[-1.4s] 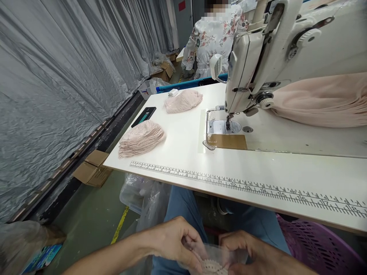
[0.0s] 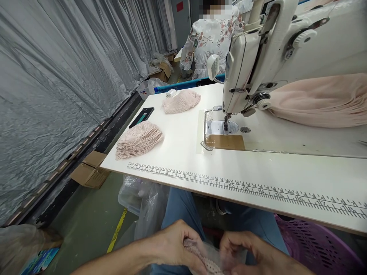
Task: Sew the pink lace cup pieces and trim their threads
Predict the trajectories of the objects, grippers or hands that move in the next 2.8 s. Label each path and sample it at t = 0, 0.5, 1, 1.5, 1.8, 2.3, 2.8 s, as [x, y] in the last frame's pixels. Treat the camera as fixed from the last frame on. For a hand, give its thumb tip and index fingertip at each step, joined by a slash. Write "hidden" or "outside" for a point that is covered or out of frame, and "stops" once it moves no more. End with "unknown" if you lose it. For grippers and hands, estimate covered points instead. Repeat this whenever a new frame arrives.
pink lace cup piece with sheer mesh: [209, 261] [209, 259] [211, 259] [214, 262] [217, 263] [217, 266] [217, 266]
left hand: outside/[207, 266] outside/[209, 260] outside/[209, 263] outside/[210, 266] [208, 274]/[204, 263] outside/[201, 269] outside/[201, 269]

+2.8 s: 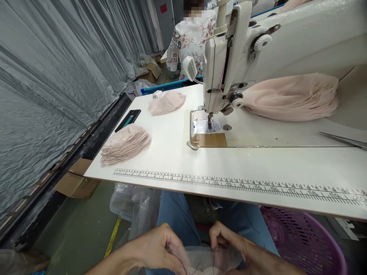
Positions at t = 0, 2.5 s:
pink lace cup piece with sheer mesh: [205, 264] [222, 156]
left hand: outside/[191, 269] [215, 180]/[214, 175]
right hand: outside/[219, 254] [226, 162]/[226, 171]

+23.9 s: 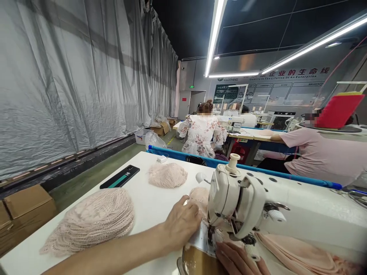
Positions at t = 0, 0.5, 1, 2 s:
pink lace cup piece with sheer mesh: [201, 208] [179, 240] hidden hidden
left hand: [192, 223]/[197, 219] [150, 267]/outside unknown

